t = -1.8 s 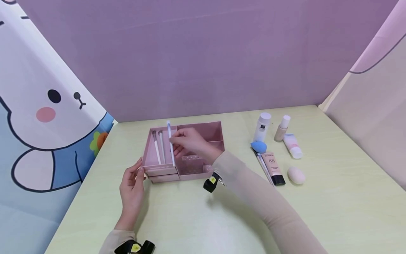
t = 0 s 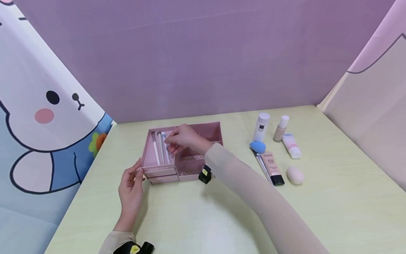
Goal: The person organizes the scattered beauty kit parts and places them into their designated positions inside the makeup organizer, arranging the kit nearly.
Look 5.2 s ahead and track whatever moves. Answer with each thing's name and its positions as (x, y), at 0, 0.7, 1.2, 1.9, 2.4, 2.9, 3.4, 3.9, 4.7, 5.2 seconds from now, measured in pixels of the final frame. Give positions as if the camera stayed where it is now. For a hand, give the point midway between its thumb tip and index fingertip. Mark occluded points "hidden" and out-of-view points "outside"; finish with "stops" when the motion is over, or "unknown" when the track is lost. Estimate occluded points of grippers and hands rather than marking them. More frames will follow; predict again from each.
right hand: (164, 143) (179, 139) (195, 143) (220, 147) (235, 151) (248, 155) (255, 155) (255, 157) (251, 166) (252, 164)

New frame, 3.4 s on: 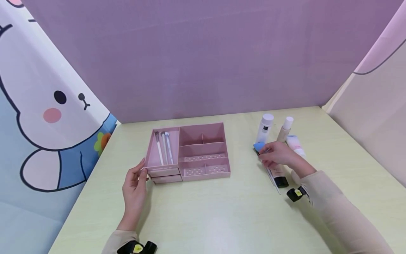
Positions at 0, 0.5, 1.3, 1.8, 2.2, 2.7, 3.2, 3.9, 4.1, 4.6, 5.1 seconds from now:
beige makeup brush with dark tip: (268, 171) (267, 169) (258, 168) (259, 168) (258, 165) (252, 159) (246, 155) (229, 153) (223, 153) (203, 151) (186, 149)
right hand: (258, 157) (259, 159) (254, 168) (256, 166) (254, 164) (249, 158) (243, 155) (227, 152) (220, 151) (200, 149) (182, 146)

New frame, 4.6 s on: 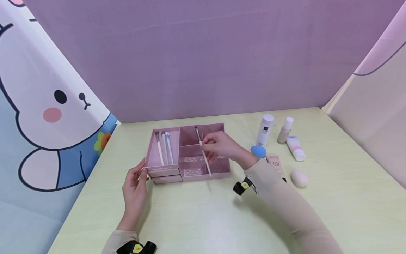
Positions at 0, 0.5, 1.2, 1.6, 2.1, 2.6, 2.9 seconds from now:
beige makeup brush with dark tip: (204, 151) (186, 149) (176, 141) (176, 142) (175, 143) (173, 147) (172, 147)
right hand: (200, 149) (182, 147) (173, 138) stops

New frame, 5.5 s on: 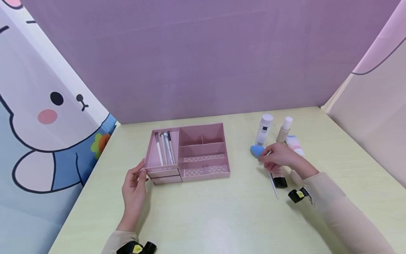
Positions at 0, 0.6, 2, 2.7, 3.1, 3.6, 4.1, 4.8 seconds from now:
pale blue makeup brush: (271, 177) (271, 178) (264, 184) (251, 173) (241, 166) (225, 160) (212, 155) (192, 151)
right hand: (258, 161) (264, 166) (254, 174) (243, 162) (235, 156) (220, 150) (207, 146) (188, 142)

